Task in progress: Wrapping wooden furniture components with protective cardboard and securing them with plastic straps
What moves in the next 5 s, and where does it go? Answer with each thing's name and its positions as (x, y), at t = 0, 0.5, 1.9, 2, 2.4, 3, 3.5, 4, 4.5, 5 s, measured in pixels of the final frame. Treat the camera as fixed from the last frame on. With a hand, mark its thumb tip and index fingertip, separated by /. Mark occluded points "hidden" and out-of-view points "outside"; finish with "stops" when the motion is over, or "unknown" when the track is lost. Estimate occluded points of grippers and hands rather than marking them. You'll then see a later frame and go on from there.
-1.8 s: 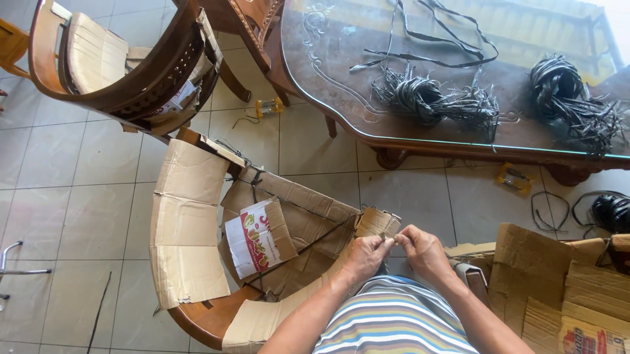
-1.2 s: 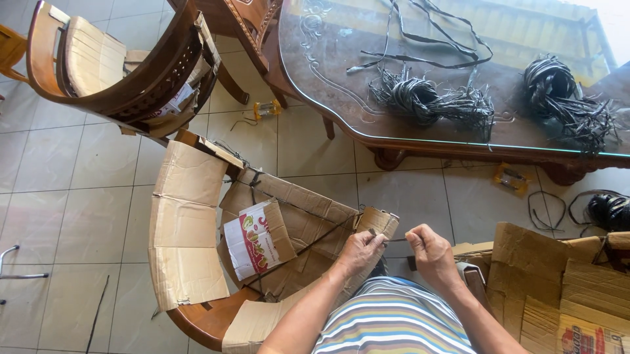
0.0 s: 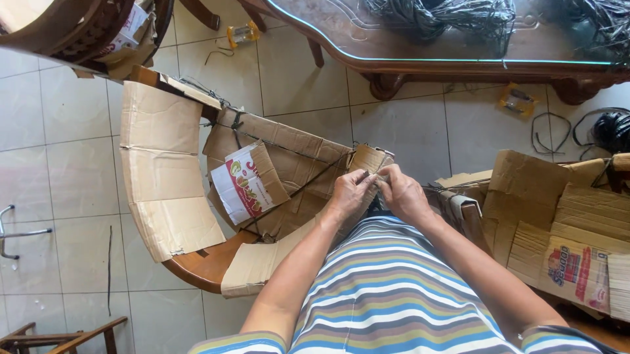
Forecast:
black plastic strap: (373, 176) (367, 179) (376, 184) (383, 185) (390, 186) (367, 173) (360, 173) (360, 171) (366, 172) (368, 171)
left hand: (377, 176)/(376, 182) (371, 168)/(369, 178) (358, 186)/(355, 191) (367, 184)/(366, 191) (386, 192)/(387, 181) (381, 184)/(380, 183) (372, 178)/(366, 173) (370, 187)/(358, 168) (368, 185)/(364, 167) (374, 189)/(373, 180)
right hand: (380, 186)/(381, 174) (373, 182)/(373, 185) (405, 189)/(406, 193) (413, 193)/(412, 196) (412, 186)/(408, 192) (381, 179)/(372, 174) (379, 184)/(375, 183) (373, 182)/(371, 177) (374, 182)/(377, 181) (377, 181)/(376, 185)

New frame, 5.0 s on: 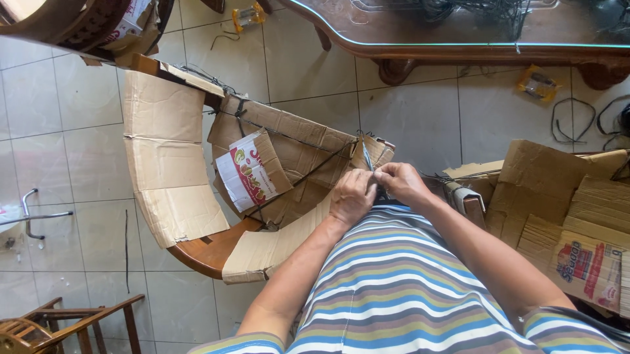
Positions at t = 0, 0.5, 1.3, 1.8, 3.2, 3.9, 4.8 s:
black plastic strap: (370, 165) (372, 172) (383, 165) stops
black plastic strap: hidden hidden hidden outside outside (392, 70) (349, 292)
left hand: (374, 184)/(373, 175) (367, 185)/(365, 187) (373, 205)/(364, 177) (360, 183)/(353, 187) (354, 184)/(351, 188) (357, 128)/(356, 138) (316, 290)/(317, 296)
right hand: (376, 177)/(375, 180) (376, 176)/(379, 178) (397, 165)/(397, 168) (459, 48)/(456, 52) outside (417, 61)/(410, 52) (387, 230)/(371, 243)

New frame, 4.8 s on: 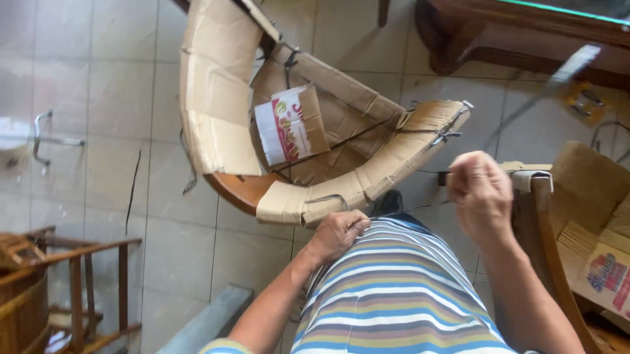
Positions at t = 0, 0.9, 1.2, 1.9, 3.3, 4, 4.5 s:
black plastic strap: (433, 205) (437, 193) (396, 216) (374, 209) (312, 129) (318, 209) (320, 211)
left hand: (369, 220)/(367, 228) (296, 251)/(299, 248) (284, 216)/(288, 212) (323, 178)/(323, 175) (318, 132)/(319, 140) (317, 196)/(314, 203) (328, 212)/(326, 219)
right hand: (474, 154)/(451, 168) (449, 208)/(443, 200) (417, 237)/(410, 234) (376, 220)/(376, 221) (350, 211)/(349, 216) (331, 232)/(331, 235) (334, 205)/(336, 198)

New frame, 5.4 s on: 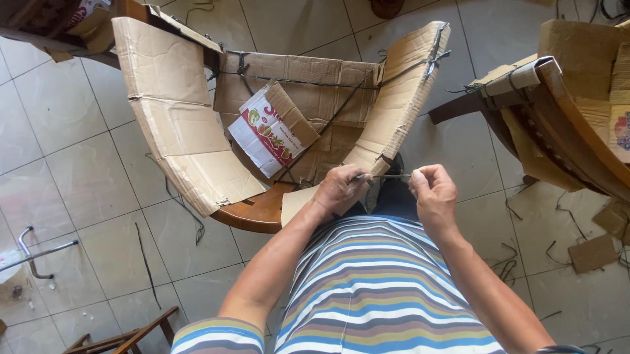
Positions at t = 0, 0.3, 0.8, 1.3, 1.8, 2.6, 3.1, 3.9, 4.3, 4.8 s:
black plastic strap: (386, 176) (367, 175) (361, 177) (356, 175) (362, 172) (379, 183) (364, 168) stops
left hand: (367, 178)/(371, 175) (365, 175)/(367, 178) (366, 165)/(362, 171) (361, 157)/(358, 157) (362, 181)/(356, 183) (370, 181)/(371, 175) (370, 177)/(368, 176) (363, 178)/(354, 152) (364, 178)/(358, 152) (362, 177)/(363, 157)
right hand: (416, 172)/(413, 176) (383, 175)/(378, 160) (362, 183)/(371, 172) (356, 181)/(360, 181) (368, 177)/(364, 177) (399, 188)/(395, 191) (372, 171)/(367, 166) (368, 170)/(368, 170) (370, 170)/(365, 166) (372, 173)/(370, 171)

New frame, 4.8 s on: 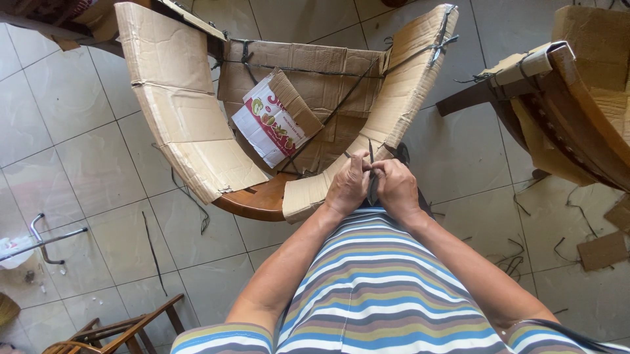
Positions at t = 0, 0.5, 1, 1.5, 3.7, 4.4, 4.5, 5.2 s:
black plastic strap: (371, 160) (366, 163) (364, 165) (362, 173) (380, 165) stops
black plastic strap: hidden hidden hidden hidden outside (355, 110) (337, 136) (280, 182)
left hand: (366, 173)/(367, 153) (369, 168)/(366, 171) (365, 172)/(362, 177) (349, 174)/(344, 179) (348, 209)/(340, 211) (274, 108)/(298, 102) (240, 158)/(258, 150) (313, 189)/(336, 173)
right hand: (377, 169)/(374, 167) (375, 169)/(372, 170) (374, 170)/(374, 174) (376, 174)/(378, 177) outside (383, 95)/(377, 95) (382, 104)/(374, 102) (356, 158)/(355, 172)

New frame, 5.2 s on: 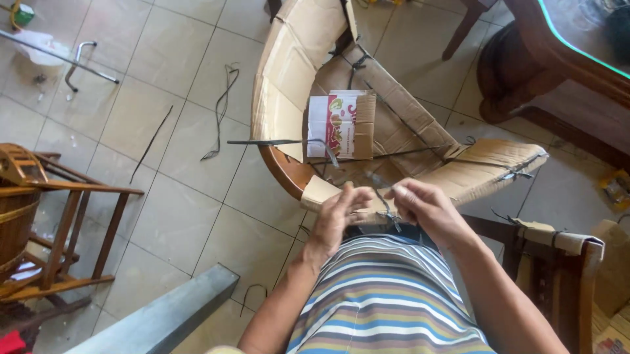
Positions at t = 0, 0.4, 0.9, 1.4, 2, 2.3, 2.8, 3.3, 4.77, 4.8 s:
black plastic strap: (333, 159) (341, 181) (345, 187) (350, 181) (352, 184) (349, 195) (341, 185) (350, 176) (354, 187) (355, 186)
left hand: (351, 183)/(371, 188) (299, 153)/(332, 145) (306, 148)/(331, 145) (307, 152)/(325, 149) (271, 147)/(291, 147) (295, 151)/(303, 159) (343, 178)/(349, 184) (339, 181)/(345, 190) (354, 181)/(355, 190) (354, 180)/(356, 188)
right hand: (399, 188)/(388, 198) (421, 218)/(418, 224) (410, 205)/(404, 185) (375, 197)/(369, 207) (433, 199)/(426, 204) (416, 204)/(412, 198) (335, 174)/(335, 179) (375, 157)/(360, 134) (353, 195)/(358, 193) (353, 195)/(356, 193)

